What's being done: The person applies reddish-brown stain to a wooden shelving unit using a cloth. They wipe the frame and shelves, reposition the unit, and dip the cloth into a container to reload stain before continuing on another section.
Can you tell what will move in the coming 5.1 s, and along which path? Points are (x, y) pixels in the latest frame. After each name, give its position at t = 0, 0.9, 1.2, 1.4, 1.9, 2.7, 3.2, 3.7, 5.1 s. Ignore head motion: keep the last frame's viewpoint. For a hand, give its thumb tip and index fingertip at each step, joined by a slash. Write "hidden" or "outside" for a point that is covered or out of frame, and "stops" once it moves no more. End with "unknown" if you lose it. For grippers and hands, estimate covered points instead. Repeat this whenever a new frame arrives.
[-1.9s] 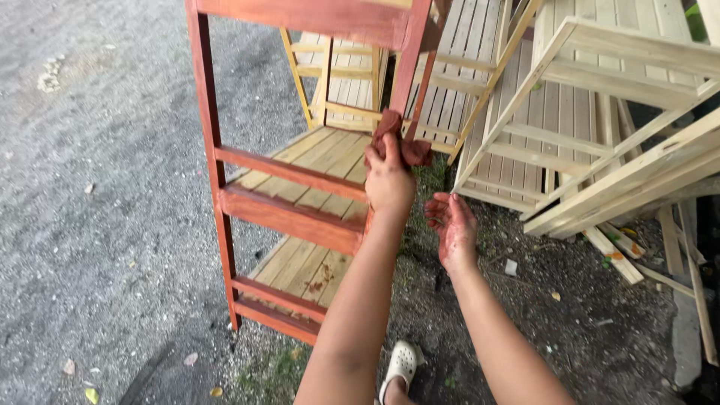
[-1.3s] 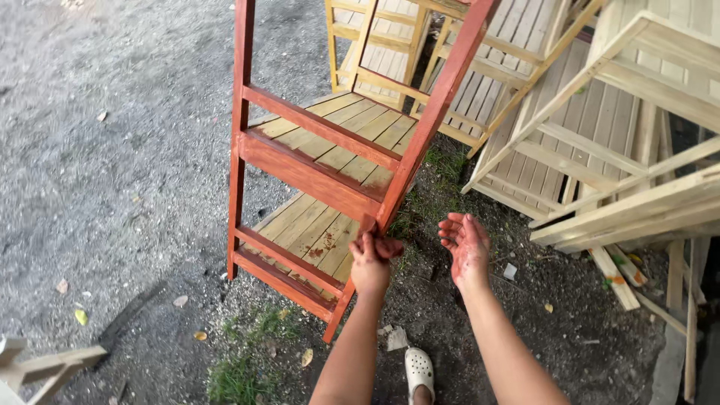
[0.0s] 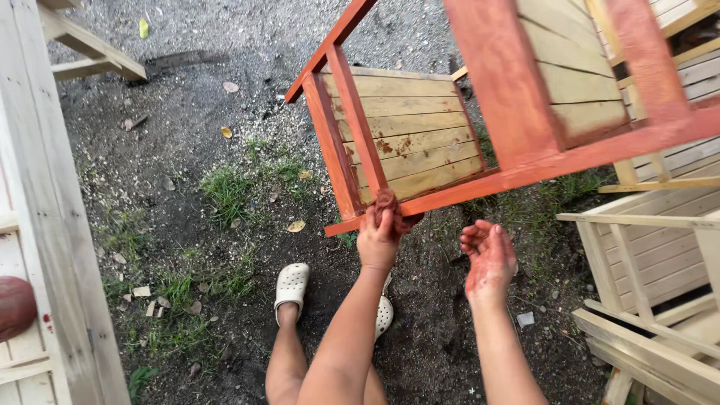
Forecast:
reddish-brown stained cloth: (388, 210) (312, 268) (298, 275) (339, 246) (489, 164) (446, 63) (464, 71) (464, 51) (551, 32)
left hand: (397, 224)/(389, 208) (318, 264)/(300, 250) (298, 254)/(289, 243) (329, 232)/(326, 208) (476, 178)/(469, 115) (459, 43)/(453, 14) (488, 70)/(470, 41) (478, 42)/(464, 8) (559, 9)/outside
right hand: (498, 227)/(481, 224) (417, 258)/(406, 256) (409, 244)/(397, 242) (394, 234)/(387, 216) (532, 142)/(527, 117) (532, 195)/(543, 192) (585, 203)/(604, 207) (578, 194)/(596, 192) (677, 181)/(700, 184)

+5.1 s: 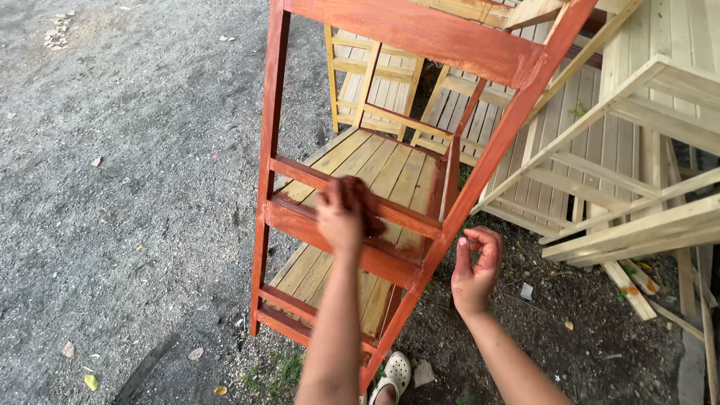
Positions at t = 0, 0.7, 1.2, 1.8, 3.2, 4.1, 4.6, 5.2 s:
reddish-brown stained cloth: (359, 204) (405, 215) (338, 183) (428, 231) (354, 6) (341, 13) (508, 58) (358, 19)
left hand: (352, 193)/(339, 180) (407, 211)/(389, 198) (338, 173)/(324, 171) (430, 207)/(419, 200) outside outside (528, 70)/(502, 41) outside
right hand: (462, 239)/(469, 235) (466, 214)/(472, 211) (469, 220)/(476, 218) (501, 239)/(510, 239) (475, 178)/(477, 173) (508, 185)/(510, 178) (519, 183)/(521, 178) (499, 179)/(500, 172)

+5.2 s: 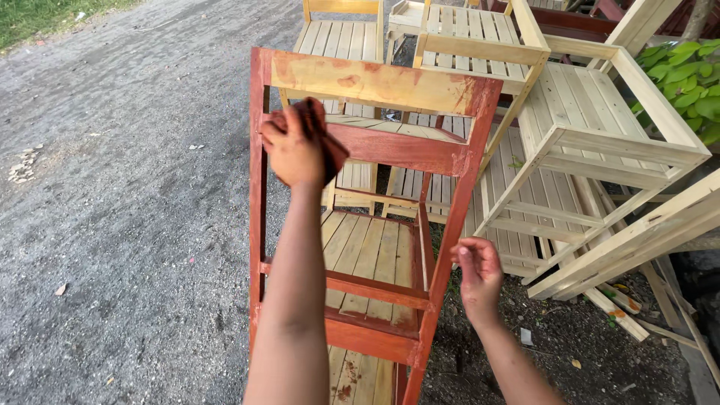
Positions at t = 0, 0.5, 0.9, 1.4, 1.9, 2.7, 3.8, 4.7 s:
reddish-brown stained cloth: (317, 137) (274, 79) (335, 60) (377, 60) (367, 57) (320, 49) (427, 81) (354, 67)
left hand: (310, 115)/(289, 109) (248, 51)/(227, 49) (344, 58)/(319, 36) (377, 52)/(362, 21) (383, 44)/(365, 18) (327, 33)/(315, 19) (452, 73)/(436, 41) (359, 54)/(336, 33)
right hand: (462, 249)/(462, 242) (419, 156)/(428, 136) (439, 123)/(462, 73) (445, 113)/(468, 72) (447, 114)/(469, 73) (444, 112)/(463, 71) (513, 116)/(534, 79) (540, 142)/(554, 114)

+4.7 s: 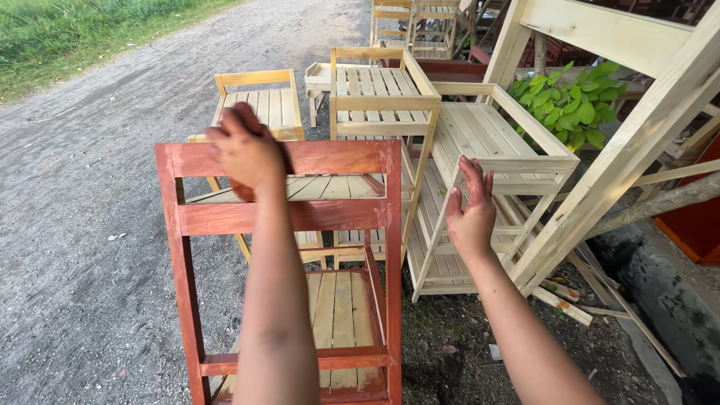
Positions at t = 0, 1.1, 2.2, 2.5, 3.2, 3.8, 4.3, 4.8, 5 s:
reddish-brown stained cloth: (254, 144) (210, 163) (316, 268) (322, 271) (298, 320) (309, 361) (321, 380) outside (309, 404)
left hand: (257, 130)/(226, 114) (207, 139)/(187, 142) (291, 251)/(298, 244) (298, 254)/(303, 246) (271, 303)/(280, 292) (276, 342)/(284, 326) (288, 357)/(297, 342) (307, 385)/(310, 377) (295, 391)/(294, 375)
right hand: (456, 189)/(461, 163) (351, 204)/(357, 192) (381, 222)/(379, 214) (377, 236)/(377, 220) (349, 307)/(362, 272) (355, 363)/(373, 323) (364, 384)/(379, 338) outside/(329, 404) (319, 404)/(329, 391)

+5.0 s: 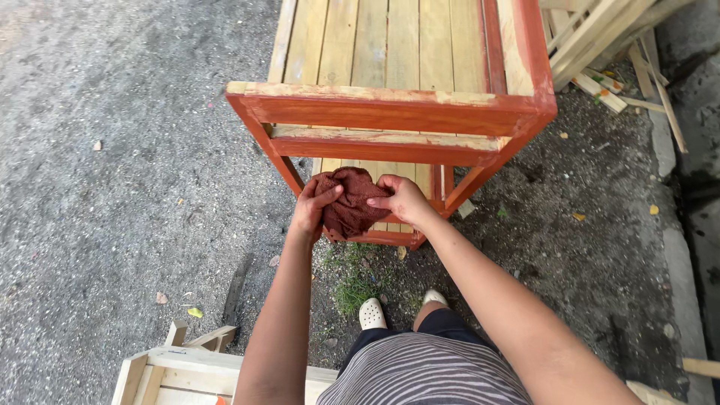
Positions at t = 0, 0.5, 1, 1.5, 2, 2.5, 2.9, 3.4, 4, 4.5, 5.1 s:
reddish-brown stained cloth: (350, 201) (366, 196) (403, 200) (436, 198) (440, 198) (438, 197) (449, 204) (424, 193) (450, 194) (447, 213) (424, 193)
left hand: (337, 187)/(335, 175) (354, 207)/(353, 183) (381, 172)/(380, 150) (448, 165)/(424, 135) (442, 169)/(452, 150) (427, 152)/(435, 142) (453, 143)/(450, 147) (415, 148)/(419, 149) (437, 134)/(441, 128) (448, 150)/(435, 142) (407, 156)/(407, 150)
right hand: (361, 202)/(371, 193) (361, 162)/(358, 156) (420, 182)/(414, 177) (469, 186)/(450, 179) (464, 195)/(447, 190) (459, 183)/(449, 182) (461, 187)/(452, 181) (431, 188)/(432, 163) (464, 176)/(459, 156) (456, 198)/(452, 174) (440, 202)/(434, 180)

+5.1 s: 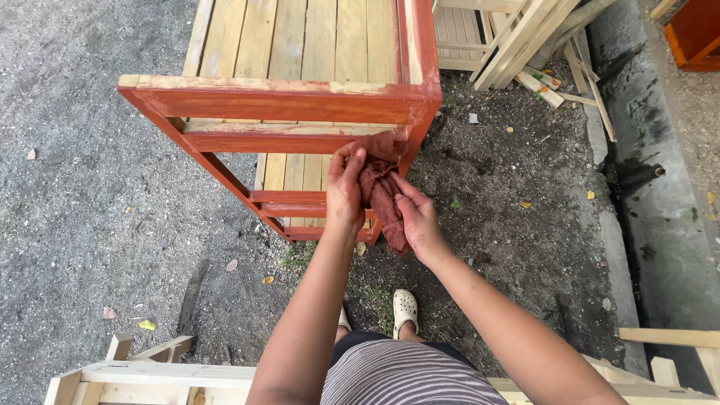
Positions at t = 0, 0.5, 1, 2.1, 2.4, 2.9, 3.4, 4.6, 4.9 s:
reddish-brown stained cloth: (380, 188) (412, 190) (404, 218) (337, 189) (304, 183) (266, 201) (267, 199) (280, 173) (294, 175)
left hand: (360, 152)/(360, 146) (395, 134)/(396, 132) (400, 154)/(396, 143) (302, 164)/(298, 163) (260, 171)/(269, 151) (239, 185)/(235, 165) (300, 238)/(268, 197) (286, 186)/(278, 176) (302, 180)/(294, 176)
right hand: (397, 196)/(390, 175) (423, 176)/(416, 157) (408, 191)/(397, 179) (350, 184)/(348, 156) (326, 180)/(321, 154) (255, 175)/(250, 169) (259, 169)/(255, 162) (307, 145)/(308, 134) (317, 138)/(330, 131)

